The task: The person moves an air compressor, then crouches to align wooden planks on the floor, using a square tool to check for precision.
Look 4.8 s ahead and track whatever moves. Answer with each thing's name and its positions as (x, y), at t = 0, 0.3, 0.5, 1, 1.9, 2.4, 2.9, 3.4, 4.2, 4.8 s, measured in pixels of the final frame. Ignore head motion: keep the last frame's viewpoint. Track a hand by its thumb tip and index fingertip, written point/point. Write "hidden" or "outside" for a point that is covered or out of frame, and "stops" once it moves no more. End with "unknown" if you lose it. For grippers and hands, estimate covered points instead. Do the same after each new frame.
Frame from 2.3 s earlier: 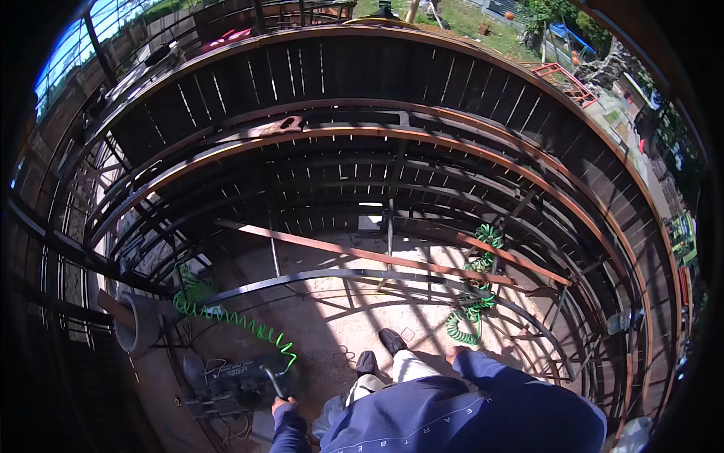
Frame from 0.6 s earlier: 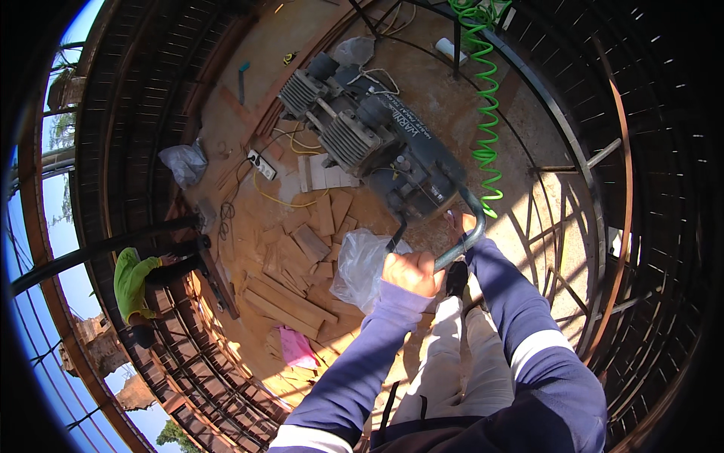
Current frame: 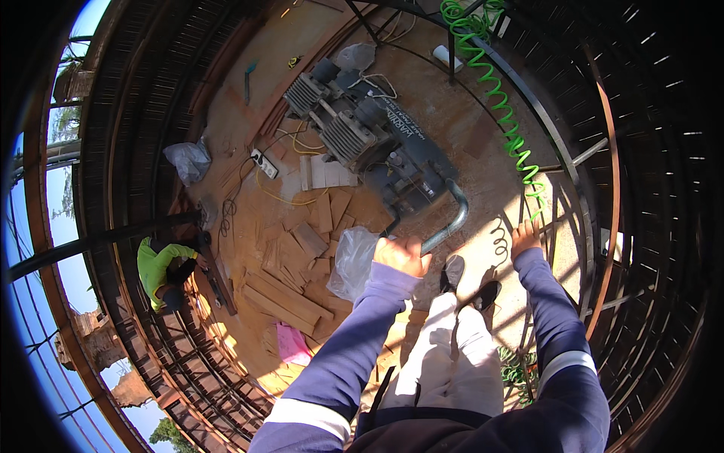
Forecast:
dark grey air compressor: (371, 142) (376, 139) (388, 128) (393, 161) stops
green coiled air hose: (493, 91) (478, 62) stops
green coiled air hose: (518, 371) (518, 371) (518, 371) (518, 371) (518, 371) (518, 371) (518, 371) (563, 395) (556, 392) outside
short reddish wooden plank: (567, 447) (567, 447) (567, 447) (567, 447) (571, 435) (531, 434) (528, 446) stops
left hand: (424, 256)/(413, 254) (418, 248)/(407, 245) (411, 237)/(399, 236) (387, 225)/(376, 215) (473, 364)/(471, 356) (453, 357)/(447, 352) (466, 358)/(460, 353) (447, 363)/(440, 358) (450, 367)/(442, 363) (468, 358)/(461, 354)
right hand: (516, 240)/(516, 226) (465, 291)/(471, 282) (460, 334)/(465, 328) (457, 365)/(455, 363) (550, 414)/(560, 414) (514, 432)/(521, 429) (563, 402)/(577, 403) (566, 403)/(575, 401) (568, 393)/(573, 394) outside

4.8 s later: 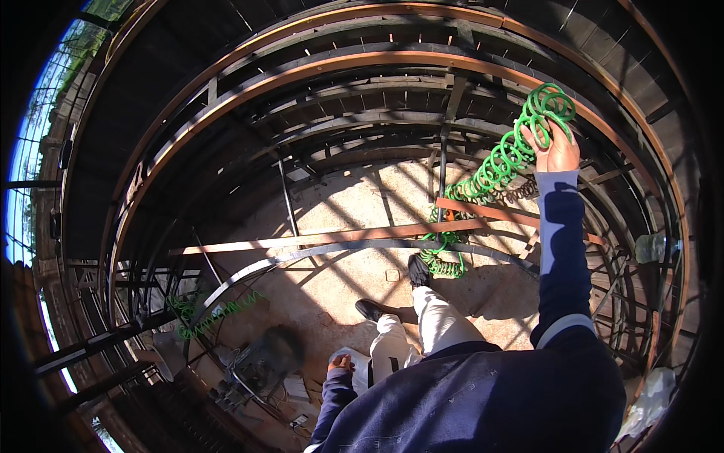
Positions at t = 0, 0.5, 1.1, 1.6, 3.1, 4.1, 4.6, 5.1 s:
green coiled air hose: (481, 187) (483, 193) (426, 244) (441, 196) (442, 208) (516, 217) (612, 136) (529, 203)
short reddish wooden plank: (520, 219) (520, 219) (520, 219) (529, 228) (546, 240) (558, 236) (564, 234) (564, 234)
left hand: (347, 354)/(348, 357) (353, 311)/(351, 310) (438, 260)/(437, 234) (445, 163)/(439, 154) (469, 164)/(456, 146) (612, 423)/(622, 386) (589, 309)/(584, 284) (447, 327)/(449, 329)
right hand: (551, 118)/(546, 109) (581, 87)/(571, 79) (445, 275)/(423, 248) (474, 235)/(474, 221) (537, 243)/(539, 234) (540, 154)/(529, 116) (659, 138)/(652, 122) (591, 172)/(588, 172)

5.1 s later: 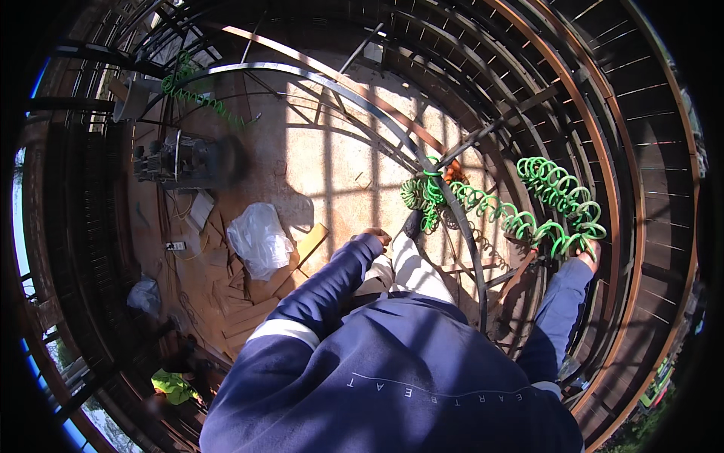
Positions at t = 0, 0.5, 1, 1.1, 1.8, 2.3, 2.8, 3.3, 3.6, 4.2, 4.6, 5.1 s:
green coiled air hose: (520, 221) (478, 214) (464, 211) (463, 211) (468, 207) (445, 208) (440, 202) (400, 232) (372, 249) (369, 271) (378, 258) (371, 244)
left hand: (389, 237)/(389, 241) (418, 192)/(421, 197) (426, 197)/(422, 197) (419, 198)/(418, 199) (464, 203)/(464, 195) (436, 217)/(430, 225) (439, 224)/(435, 223) (362, 285)/(363, 274) (304, 339)/(306, 328) (295, 360)/(291, 353) (328, 313)/(327, 303) (331, 309)/(331, 303)
right hand: (586, 239)/(583, 238) (512, 235)/(514, 232) (483, 236)/(481, 237) (476, 231)/(478, 232) (465, 231)/(468, 232) (452, 229)/(452, 232) (447, 220)/(439, 228) (456, 245)/(453, 247) (414, 208)/(420, 215) (401, 237)/(403, 237) (413, 230)/(419, 235) (444, 173)/(455, 166)

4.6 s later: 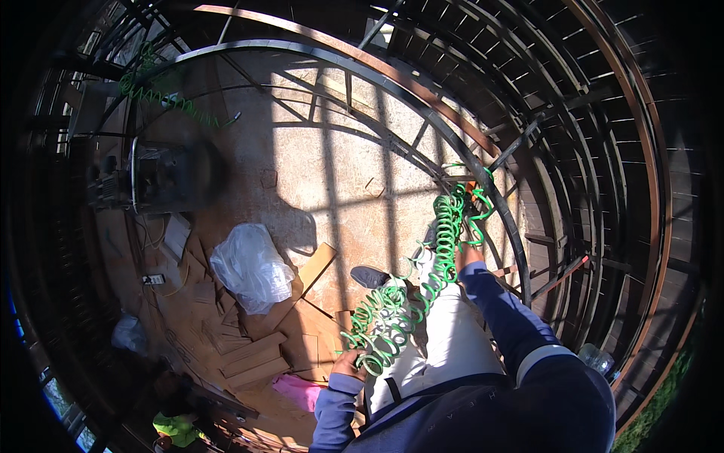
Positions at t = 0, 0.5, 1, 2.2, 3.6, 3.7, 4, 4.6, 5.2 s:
green coiled air hose: (421, 289) (406, 270) (430, 250) (409, 258) (366, 230) (366, 232) (337, 236) (334, 286) (267, 291)
left hand: (366, 365)/(364, 353) (369, 359)/(366, 350) (388, 344)/(384, 336) (360, 389)/(358, 385) (302, 271)/(292, 253) (311, 262)/(298, 242) (334, 284)/(323, 250) (190, 367)/(199, 366) (337, 338)/(338, 333)
right hand: (455, 248)/(461, 253) (495, 179)/(506, 170) (486, 179)/(489, 175) (479, 241)/(482, 242) (519, 140)/(506, 144) (514, 146)/(502, 149) (345, 286)/(351, 283) (310, 366)/(291, 355) (219, 257)/(220, 251)

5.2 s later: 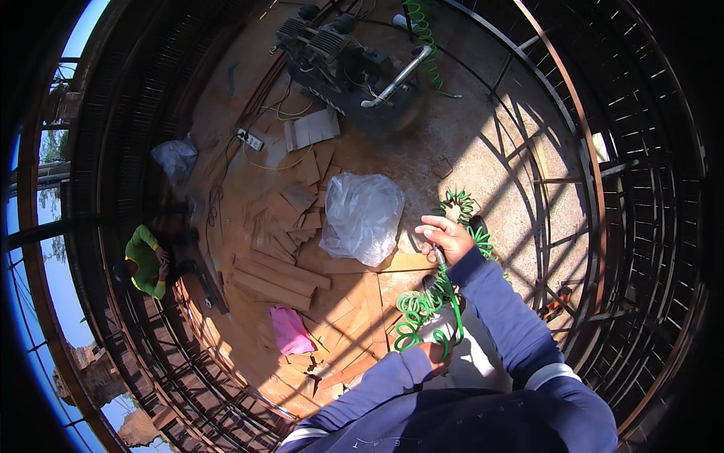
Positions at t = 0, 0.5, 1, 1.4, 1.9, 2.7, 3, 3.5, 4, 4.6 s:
green coiled air hose: (436, 289) (447, 227) (440, 208) (471, 198) (458, 184) (447, 182) (451, 182) (455, 190) (471, 194) (479, 198)
left hand: (447, 358)/(449, 354) (482, 247)/(478, 240) (388, 74)/(387, 85) (390, 82)/(388, 87) (394, 83)/(391, 87) stops
right hand: (427, 231)/(420, 220) (463, 149)/(452, 149) (423, 113)/(424, 114) (415, 104)/(418, 102) (410, 99)/(413, 100) (409, 104)/(412, 100) (414, 107)/(421, 113) (404, 100)/(407, 98) (396, 97)/(401, 91) (393, 96)/(399, 97)

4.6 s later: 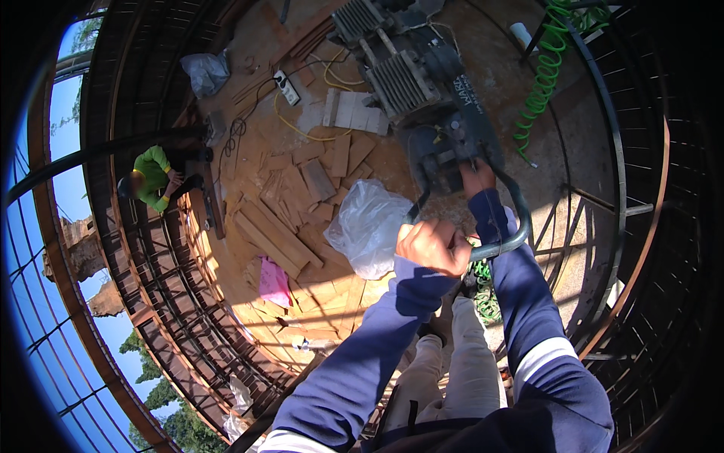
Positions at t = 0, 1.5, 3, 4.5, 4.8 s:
dark grey air compressor: (421, 91) (412, 92) (435, 97) stops
green coiled air hose: (484, 289) (497, 275) (537, 229) stops
orange pneumatic nail gun: hidden hidden (501, 374) (482, 435) (363, 36)
left hand: (457, 236)/(447, 244) (446, 227)/(436, 236) (375, 384)/(380, 376) (311, 333)/(316, 334) (290, 288)/(295, 288)
right hand: (460, 163)/(466, 160) (476, 216)/(484, 199) (493, 370)/(492, 371) (483, 446)/outside (437, 114)/(380, 45)

